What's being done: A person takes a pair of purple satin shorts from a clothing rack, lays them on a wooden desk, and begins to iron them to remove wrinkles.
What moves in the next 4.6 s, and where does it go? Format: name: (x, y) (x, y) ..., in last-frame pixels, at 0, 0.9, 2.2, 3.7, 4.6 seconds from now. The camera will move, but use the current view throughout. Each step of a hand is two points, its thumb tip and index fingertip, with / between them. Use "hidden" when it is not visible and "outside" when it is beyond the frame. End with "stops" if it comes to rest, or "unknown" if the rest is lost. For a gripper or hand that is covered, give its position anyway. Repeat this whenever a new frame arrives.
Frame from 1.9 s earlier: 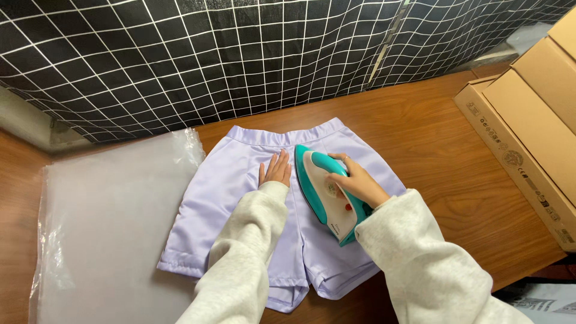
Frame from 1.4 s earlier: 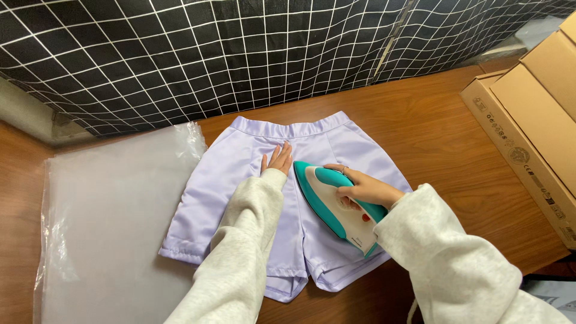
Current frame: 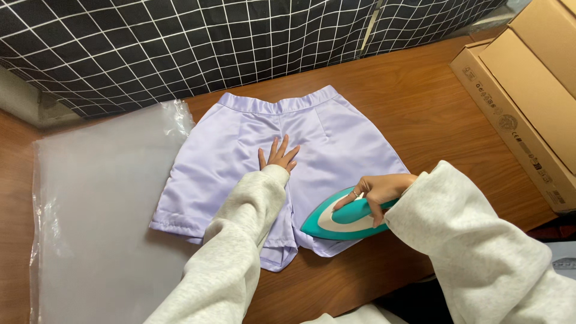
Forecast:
teal and white iron: (349, 216) (340, 202) (368, 198) (340, 179) (321, 150)
left hand: (295, 162)/(298, 147) (300, 166)/(288, 154) (303, 176)/(295, 160) (294, 165)/(285, 149) (286, 134)/(284, 118)
right hand: (374, 228)/(337, 212) (326, 186)/(327, 159) (367, 170)/(369, 148) (333, 152)/(336, 133) (311, 127)/(309, 112)

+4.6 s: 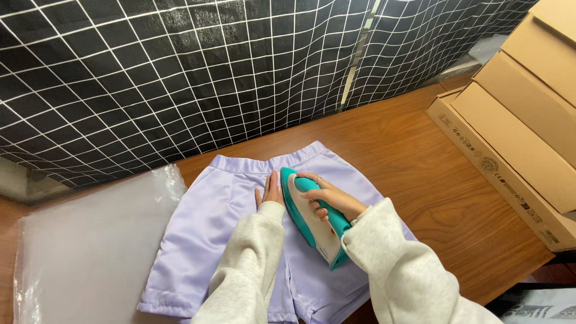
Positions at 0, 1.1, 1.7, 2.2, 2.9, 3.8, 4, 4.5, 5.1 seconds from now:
teal and white iron: (313, 216) (340, 203) (304, 201) (319, 191) (307, 223) (351, 214) (356, 223) (321, 256) (359, 246)
left hand: (278, 189)/(275, 173) (290, 194)/(282, 179) (273, 183)/(272, 170) (279, 183)/(273, 170) (279, 198)/(274, 188) (294, 210)/(281, 194) (287, 207)/(282, 196) (285, 219)/(281, 207) (290, 225)/(281, 209)
right hand: (301, 196)/(298, 177) (336, 172)/(343, 160) (291, 179)/(290, 163) (310, 164)/(311, 149) (296, 204)/(298, 184) (351, 181)/(358, 170) (346, 192)/(356, 177) (305, 230)/(307, 210) (353, 212)/(359, 199)

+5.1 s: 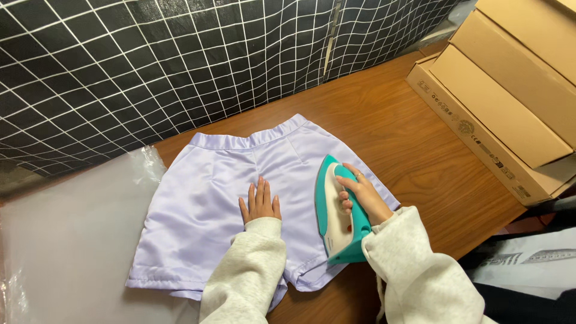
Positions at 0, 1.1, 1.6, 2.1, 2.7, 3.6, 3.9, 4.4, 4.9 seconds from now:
teal and white iron: (342, 211) (319, 229) (341, 225) (381, 220) (353, 216) (225, 185) (242, 181) (293, 178) (281, 159)
purple satin shorts: (261, 203) (261, 203) (261, 203) (261, 203) (261, 203) (261, 203) (261, 203) (314, 206) (311, 201)
left hand: (276, 198)/(267, 183) (270, 184)/(264, 171) (287, 202)/(275, 187) (288, 203)/(276, 187) (277, 169)/(280, 168) (235, 185)/(230, 180) (248, 179)/(243, 180) (306, 171)/(302, 179) (296, 149)/(287, 159)
right hand: (335, 178)/(342, 166) (305, 205)/(306, 184) (331, 199)/(332, 181) (378, 189)/(383, 174) (361, 170)/(368, 170) (281, 162)/(279, 144) (290, 178)/(290, 158) (319, 171)/(318, 158) (301, 178)/(301, 164)

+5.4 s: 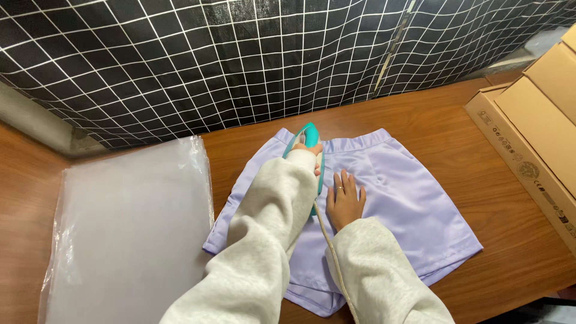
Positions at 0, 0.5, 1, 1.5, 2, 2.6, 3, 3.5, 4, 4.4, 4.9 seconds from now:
teal and white iron: (307, 160) (293, 153) (282, 153) (267, 169) (316, 202) (315, 197) (310, 188) (286, 179) (269, 176) (256, 173) (319, 197)
purple satin shorts: (338, 214) (338, 214) (338, 214) (338, 214) (346, 202) (343, 201) (343, 201) (343, 201) (343, 201) (343, 201) (344, 188)
left hand: (320, 152)/(315, 158) (309, 150)/(297, 160) (300, 149)/(289, 164) (280, 161)/(272, 178) (333, 189)/(321, 201) (332, 188)/(318, 201) (322, 180)/(312, 195) (299, 166)/(286, 182) (282, 165)/(274, 183) (270, 165)/(258, 181) (332, 185)/(322, 192)
right hand: (330, 189)/(336, 174) (331, 189)/(336, 175) (329, 190)/(336, 173) (330, 191)/(336, 174) (346, 175)/(354, 164) (343, 202)/(346, 185) (342, 202)/(345, 185) (342, 203)/(345, 186) (341, 202)/(345, 186) (340, 200)/(344, 183) (346, 185)/(347, 174)

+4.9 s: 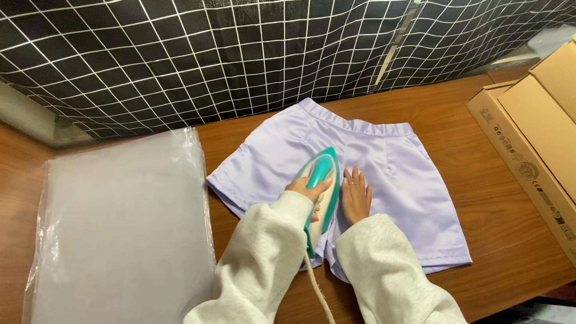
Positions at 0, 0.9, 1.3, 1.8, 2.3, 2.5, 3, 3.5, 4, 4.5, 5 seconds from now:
teal and white iron: (319, 193) (278, 190) (255, 192) (313, 225) (295, 224) (280, 223) (252, 220) (299, 216) (300, 213) (288, 203) (263, 194)
purple satin shorts: (342, 184) (342, 184) (342, 184) (342, 184) (342, 184) (342, 184) (342, 184) (359, 190) (352, 187) (359, 190) (359, 190)
left hand: (332, 181)/(321, 188) (292, 179)/(280, 192) (276, 180)/(262, 195) (330, 209)/(314, 226) (309, 212)/(295, 227) (292, 210)/(280, 225) (261, 207)/(250, 221) (316, 205)/(300, 213) (318, 199)/(303, 215) (312, 186)/(295, 205) (276, 180)/(265, 196)
right hand: (345, 180)/(346, 169) (338, 183)/(345, 169) (338, 183)/(346, 169) (339, 209)/(338, 191) (332, 211)/(332, 194) (332, 210)/(332, 194) (330, 211)/(331, 194) (352, 223)/(351, 198) (325, 201)/(328, 182) (324, 208)/(330, 185) (329, 214)/(335, 189)

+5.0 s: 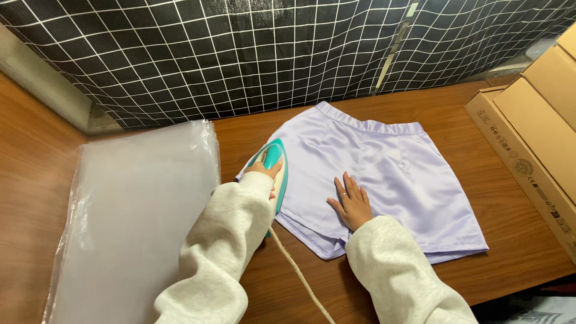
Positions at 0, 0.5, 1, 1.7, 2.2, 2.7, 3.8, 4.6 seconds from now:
teal and white iron: (269, 176) (247, 172) (315, 174) (294, 156) (270, 160) (259, 176) (447, 202) (539, 200)
left hand: (281, 164)/(270, 180) (261, 162)/(250, 176) (330, 160)/(315, 171) (308, 142)/(297, 159) (281, 146)/(274, 163) (270, 161)/(258, 176) (378, 177)/(370, 170) (357, 196)/(339, 166)
right hand: (329, 199)/(335, 178) (328, 200)/(335, 179) (340, 177)/(342, 162) (336, 181)/(339, 166) (336, 181)/(339, 166) (335, 182)/(339, 166) (468, 185)/(473, 193) (544, 214)/(557, 224)

